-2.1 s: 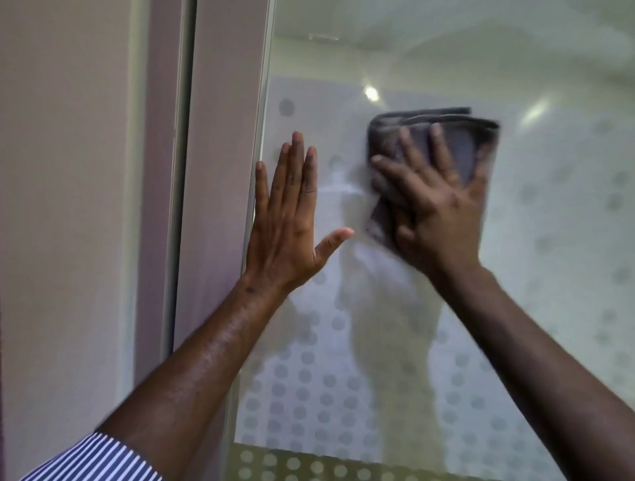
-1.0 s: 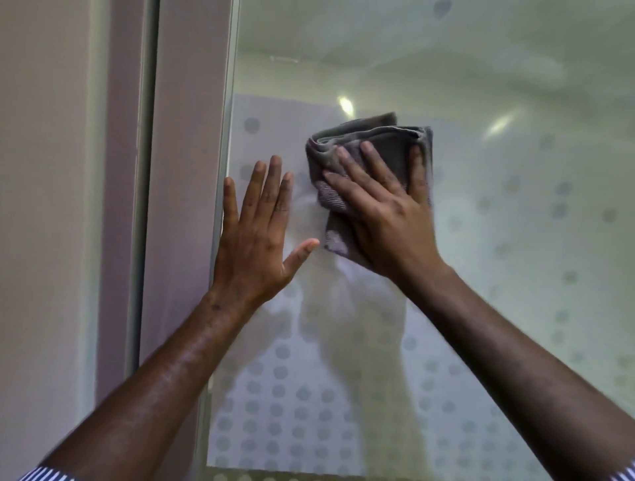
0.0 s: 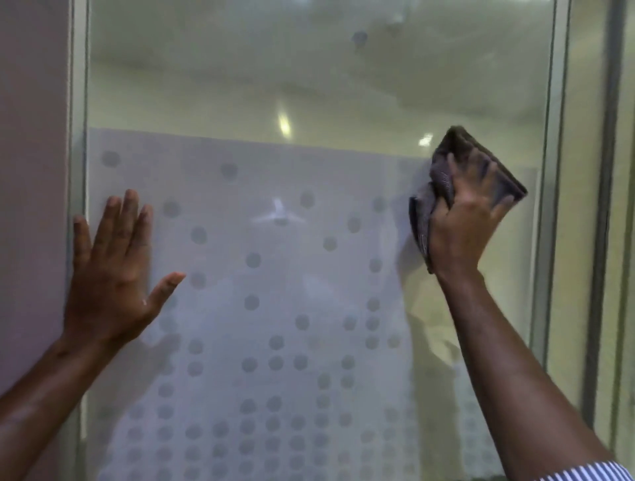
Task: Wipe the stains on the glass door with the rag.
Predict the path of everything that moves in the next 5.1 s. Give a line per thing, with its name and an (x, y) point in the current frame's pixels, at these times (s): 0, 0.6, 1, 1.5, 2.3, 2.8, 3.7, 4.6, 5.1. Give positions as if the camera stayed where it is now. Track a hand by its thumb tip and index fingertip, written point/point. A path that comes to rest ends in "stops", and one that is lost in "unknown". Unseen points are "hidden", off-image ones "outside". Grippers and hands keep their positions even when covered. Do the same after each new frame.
gray-purple rag: (463, 188) (395, 158) (281, 147) (251, 144) (347, 215) (301, 225) (452, 220) (286, 239) (486, 230)
left hand: (181, 265)/(143, 205) (176, 262)/(143, 205) (175, 263)/(145, 206) (173, 262)/(143, 205) (176, 259)/(145, 205) (171, 259)/(144, 205) (168, 257)/(140, 204) stops
right hand: (436, 193)/(455, 155) (363, 158)/(377, 119) (256, 185)/(248, 130) (235, 184)/(215, 131) (319, 238)/(303, 199) (276, 255)/(256, 208) (429, 242)/(432, 193) (265, 245)/(246, 223) (462, 255)/(470, 209)

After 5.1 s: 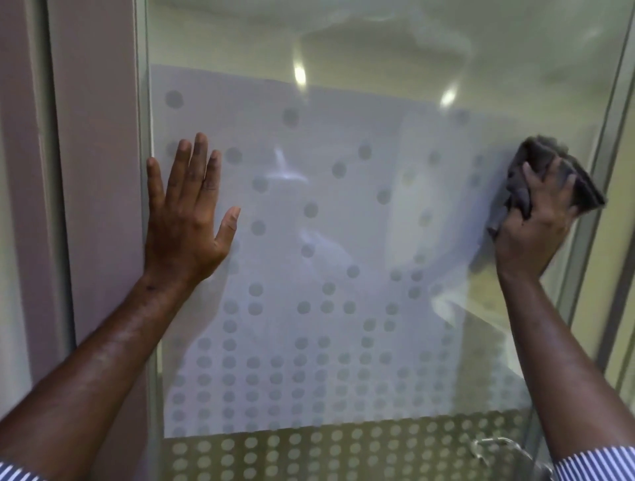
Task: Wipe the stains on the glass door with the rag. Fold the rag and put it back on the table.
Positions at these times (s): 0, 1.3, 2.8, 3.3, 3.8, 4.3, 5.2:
gray-purple rag: (545, 188) (383, 171) (356, 125) (551, 173) (427, 233) (260, 362) (304, 423)
left hand: (232, 203)/(208, 149) (233, 203)/(209, 149) (232, 206)/(209, 150) (233, 203)/(209, 149) (234, 206)/(211, 151) (222, 225)/(219, 182) (286, 350)/(283, 371)
right hand: (515, 213)/(529, 166) (363, 197)/(341, 160) (333, 152)/(313, 117) (526, 189)/(545, 147) (399, 268)/(395, 219) (259, 385)/(220, 374) (355, 381)/(320, 388)

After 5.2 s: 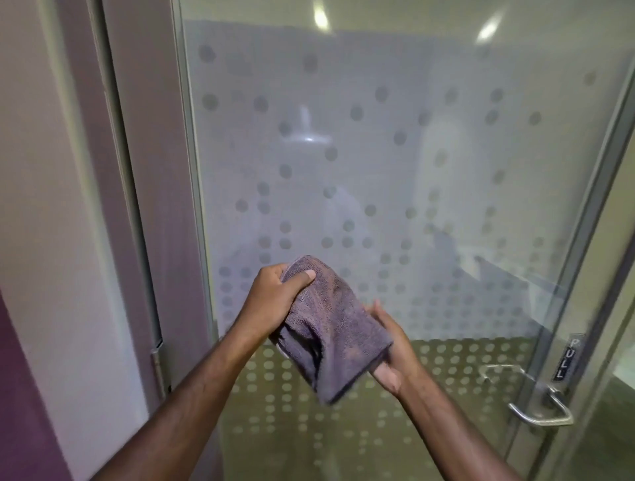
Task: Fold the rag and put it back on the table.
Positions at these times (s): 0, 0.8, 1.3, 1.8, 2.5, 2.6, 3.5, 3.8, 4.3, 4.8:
gray-purple rag: (328, 328) (343, 334) (320, 349) (320, 346) (333, 372) (330, 375) (336, 384) (352, 345) stops
left hand: (312, 271)/(310, 287) (308, 335)/(289, 285) (314, 317)/(315, 311) (314, 316)/(317, 307) (317, 344)/(321, 328) (313, 345)/(319, 328) (312, 356)/(315, 349) (299, 320)/(312, 294) (300, 315)/(320, 308) (311, 327)/(319, 314)
right hand: (371, 301)/(341, 307) (340, 278)/(336, 275) (387, 305)/(380, 310) (350, 327)/(356, 334) (360, 329)/(364, 336) (359, 335)/(367, 345) (356, 359)/(351, 359) (389, 332)/(387, 306) (396, 335)/(392, 344) (415, 298)/(393, 276)

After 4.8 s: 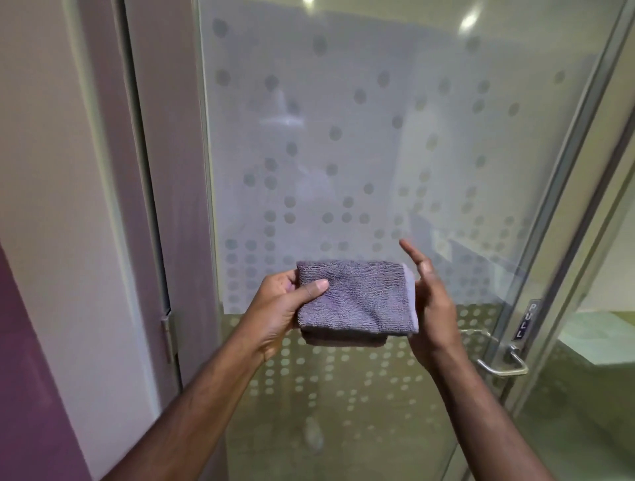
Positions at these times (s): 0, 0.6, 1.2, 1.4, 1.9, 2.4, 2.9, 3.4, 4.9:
gray-purple rag: (355, 300) (426, 300) outside outside outside outside outside outside outside
left hand: (326, 286)/(331, 276) (397, 279)/(391, 281) (584, 296)/(602, 287) outside outside outside outside outside outside
right hand: (413, 262)/(394, 244) (455, 311)/(457, 288) outside outside outside outside outside outside outside

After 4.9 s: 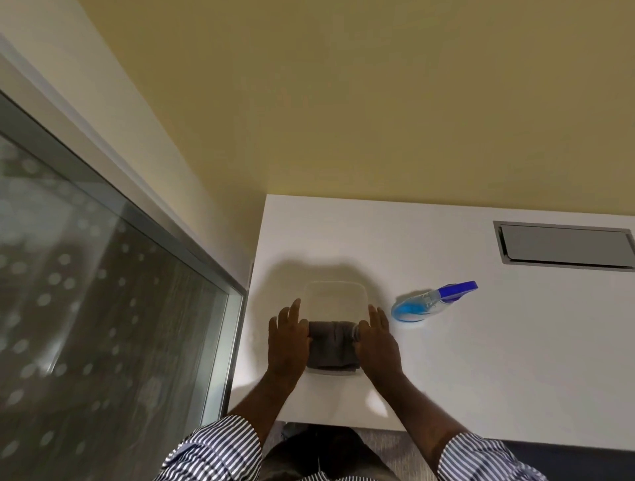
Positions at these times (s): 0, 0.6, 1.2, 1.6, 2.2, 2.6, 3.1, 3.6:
spray bottle with blue nozzle: (430, 303) (430, 303) (430, 303) (430, 300) (401, 284) (334, 285) (328, 288) (325, 288)
left hand: (312, 332)/(305, 327) (319, 332)/(317, 315) (426, 327)/(418, 280) (426, 313)/(419, 292) (397, 296)/(390, 272) (334, 294)/(325, 276) (331, 293)/(319, 277) (297, 272)/(297, 247)
right hand: (358, 331)/(360, 334) (356, 336)/(370, 311) (463, 291)/(479, 263) (458, 279)/(446, 271) (443, 245)/(431, 240) (345, 259)/(343, 256) (335, 261)/(331, 259) (358, 237)/(341, 240)

